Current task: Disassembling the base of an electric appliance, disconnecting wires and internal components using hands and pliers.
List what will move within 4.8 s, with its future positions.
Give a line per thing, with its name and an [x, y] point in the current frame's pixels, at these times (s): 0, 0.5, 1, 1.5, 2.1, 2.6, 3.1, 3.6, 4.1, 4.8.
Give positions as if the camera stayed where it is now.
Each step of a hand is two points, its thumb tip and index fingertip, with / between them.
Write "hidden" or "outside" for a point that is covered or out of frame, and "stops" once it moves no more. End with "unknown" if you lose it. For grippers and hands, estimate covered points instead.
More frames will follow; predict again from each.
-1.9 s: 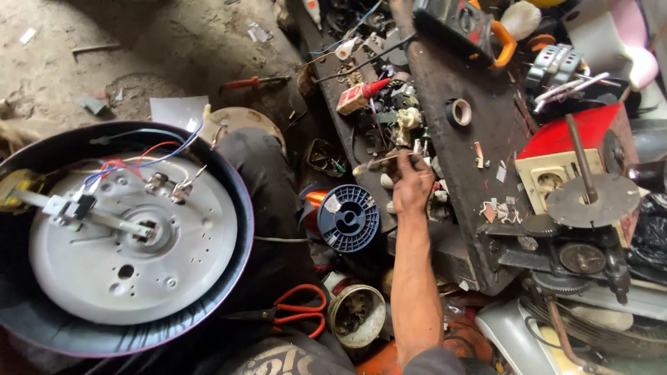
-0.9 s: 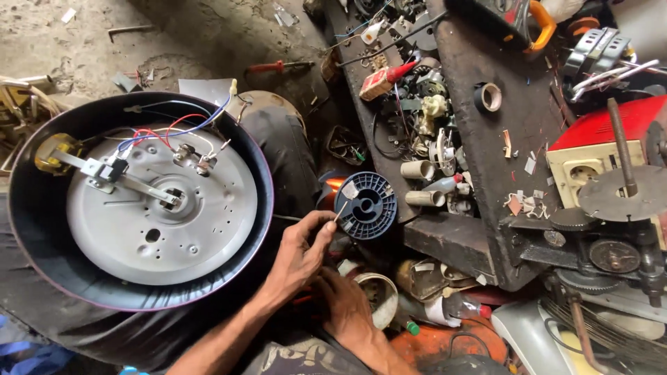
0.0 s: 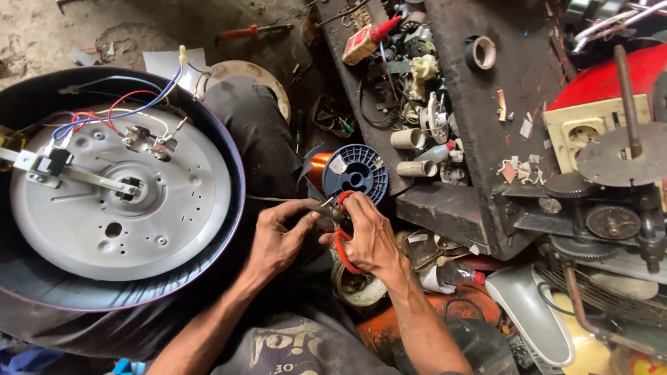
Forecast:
red-handled scissors: [340, 222] [341, 223] [337, 237] [369, 211] [362, 215] [352, 213] [366, 210] [366, 210] [354, 225] [344, 238]
short white sleeved wire: [326, 204] [326, 206] [327, 204] [315, 208] [307, 193] [307, 190] [334, 189] [338, 204] [329, 192] [336, 202]
left hand: [318, 213]/[323, 207] [321, 214]/[326, 216] [325, 208]/[328, 219] [310, 217]/[314, 220] [313, 205]/[315, 196] [324, 225]/[323, 212] [318, 214]/[319, 206] [313, 217]/[319, 216] [305, 210]/[306, 206] [330, 201]/[318, 192]
right hand: [316, 238]/[340, 215] [319, 240]/[342, 220] [315, 241]/[326, 234] [354, 216]/[361, 209] [324, 233]/[341, 222] [324, 216]/[341, 213] [330, 213]/[347, 218] [333, 203]/[354, 210] [342, 240]/[355, 223] [340, 242]/[350, 230]

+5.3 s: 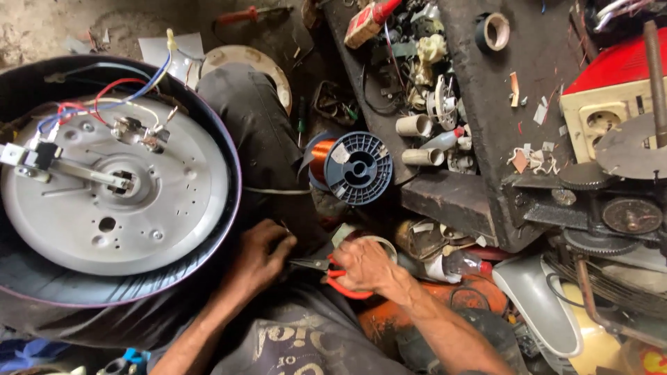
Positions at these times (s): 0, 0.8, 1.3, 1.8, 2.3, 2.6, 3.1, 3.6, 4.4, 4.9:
red-handled scissors: [331, 271] [266, 283] [274, 282] [282, 281] stops
short white sleeved wire: [285, 227] hidden hidden [249, 278] [196, 237] [182, 150] [165, 126] [164, 124] [171, 135] [146, 129]
left hand: [295, 239]/[292, 241] [260, 266]/[256, 270] [257, 257]/[266, 244] [232, 292]/[233, 280] [182, 252]/[176, 250] [105, 179]/[97, 164] [144, 133]/[146, 129] [141, 131]/[150, 126] [147, 143]/[152, 139] [135, 138]/[144, 138]
right hand: [333, 274]/[339, 258] [270, 276]/[277, 267] [421, 158]/[420, 137] [281, 277]/[271, 266] [206, 236]/[207, 231] [193, 149]/[196, 153] [168, 127]/[171, 125] [178, 126]/[175, 126] [176, 137]/[181, 138] [146, 139]/[145, 135]

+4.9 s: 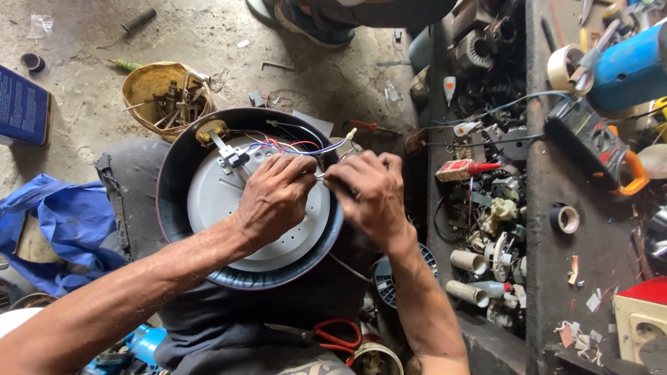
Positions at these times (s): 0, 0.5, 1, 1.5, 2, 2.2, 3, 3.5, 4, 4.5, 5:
short white sleeved wire: [323, 176] [322, 175] [321, 180] [320, 173] [322, 184] [319, 177] [326, 182] [331, 176] [333, 179] [347, 176] [344, 175]
left hand: [311, 177]/[312, 179] [312, 176]/[310, 179] [310, 177]/[311, 180] [309, 176]/[312, 177] [311, 177]/[316, 176] [312, 179]/[315, 179] [314, 178]/[320, 176] [317, 183]/[317, 180] [321, 183]/[317, 183] [321, 184]/[327, 179] [325, 179]/[332, 174]
right hand: [323, 182]/[326, 180] [322, 174]/[324, 174] [323, 196]/[324, 194] [319, 161]/[320, 162] [322, 192]/[330, 196] [318, 176]/[326, 178] [324, 190]/[334, 190] [334, 176]/[345, 175] [352, 181]/[363, 183] [575, 263]/[583, 262] [418, 197]/[417, 192]

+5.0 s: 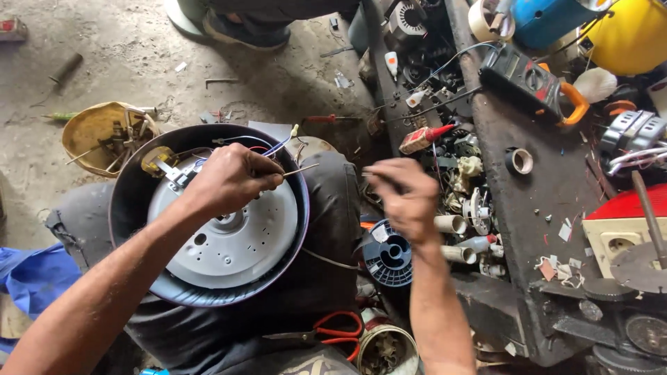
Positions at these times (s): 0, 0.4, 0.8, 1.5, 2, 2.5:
short white sleeved wire: [298, 170] [297, 168] [292, 171] [278, 174] stops
left hand: [280, 179]/[287, 172] [276, 179]/[285, 171] [273, 177]/[284, 169] [271, 179]/[282, 169] [269, 180]/[273, 180] [269, 179]/[275, 177]
right hand: [372, 173]/[368, 168] [317, 163]/[317, 159] [307, 166]/[307, 163] [286, 175]/[286, 170] [284, 173]/[284, 169] [280, 174]/[284, 172]

